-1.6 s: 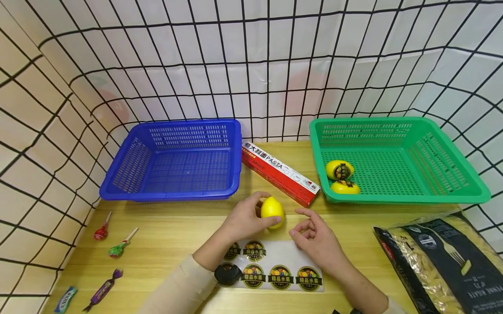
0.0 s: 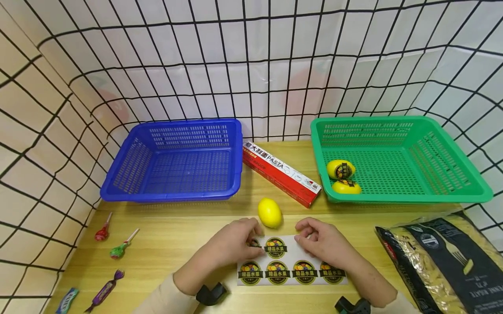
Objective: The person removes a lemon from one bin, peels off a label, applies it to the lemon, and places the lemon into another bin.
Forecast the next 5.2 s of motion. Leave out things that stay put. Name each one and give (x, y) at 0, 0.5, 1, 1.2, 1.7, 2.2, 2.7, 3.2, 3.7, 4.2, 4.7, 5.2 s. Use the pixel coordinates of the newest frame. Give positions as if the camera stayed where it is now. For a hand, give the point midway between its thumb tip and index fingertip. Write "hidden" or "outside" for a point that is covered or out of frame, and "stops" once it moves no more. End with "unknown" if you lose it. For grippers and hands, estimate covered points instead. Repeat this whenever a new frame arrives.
round black and gold label: (275, 248) (280, 253) (280, 253) (280, 255) (282, 247) (282, 246) (281, 237) (282, 234) (277, 220) (271, 209) (269, 207) (271, 215)
left hand: (266, 240) (272, 252) (273, 252) (273, 252) (273, 252) (276, 245) (274, 237) (274, 237) (270, 222) (265, 211) stops
right hand: (297, 234) (284, 247) (283, 248) (286, 249) (291, 242) (290, 241) (291, 232) (293, 227) (288, 217) (280, 200) (279, 199) (278, 202)

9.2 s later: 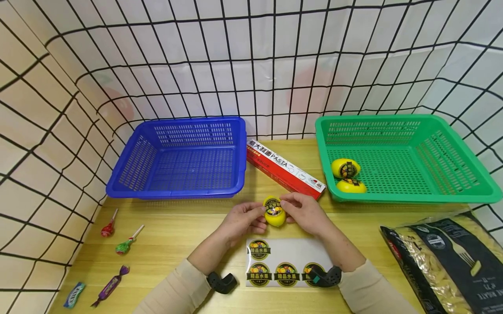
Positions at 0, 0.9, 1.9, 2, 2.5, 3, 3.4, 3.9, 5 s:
yellow lemon: (274, 213) (282, 214) (276, 218) (276, 218) (276, 218) (271, 213) (266, 215) (268, 216) (269, 225)
round black and gold label: (272, 207) (285, 217) (279, 224) (278, 224) (275, 219) (274, 215) (269, 218) (265, 217) (270, 225)
left hand: (270, 207) (282, 211) (281, 215) (280, 215) (279, 212) (279, 208) (274, 205) (267, 199) (282, 229)
right hand: (283, 200) (277, 205) (278, 201) (279, 200) (279, 199) (280, 198) (275, 204) (273, 205) (274, 210)

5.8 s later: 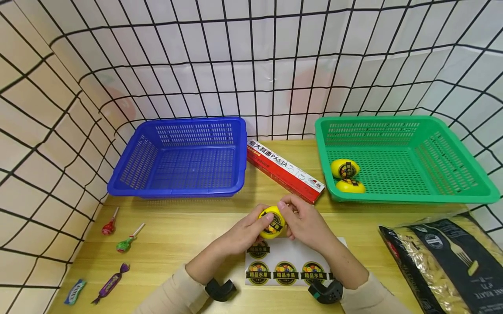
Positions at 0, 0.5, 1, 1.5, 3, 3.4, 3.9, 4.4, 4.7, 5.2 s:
yellow lemon: (271, 222) (273, 216) (277, 214) (276, 214) (316, 176) (334, 169) (352, 157) (342, 147) (343, 149) (355, 155)
round black and gold label: (273, 223) (278, 220) (282, 218) (282, 216) (320, 177) (340, 170) (359, 158) (349, 147) (349, 149) hidden
left hand: (278, 215) (277, 210) (280, 210) (279, 209) (316, 178) (338, 169) (355, 157) (348, 146) stops
right hand: (280, 206) (310, 207) (369, 193) (389, 193) (392, 189) stops

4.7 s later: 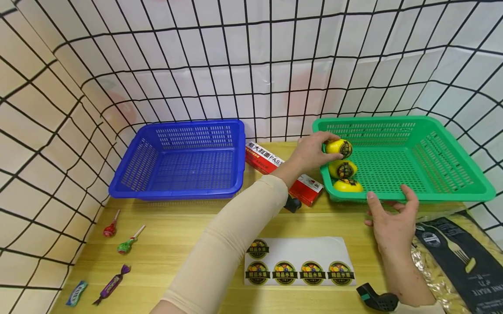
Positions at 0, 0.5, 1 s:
yellow lemon: (340, 149) (351, 155) (351, 155)
left hand: (344, 147) (343, 148) (330, 175)

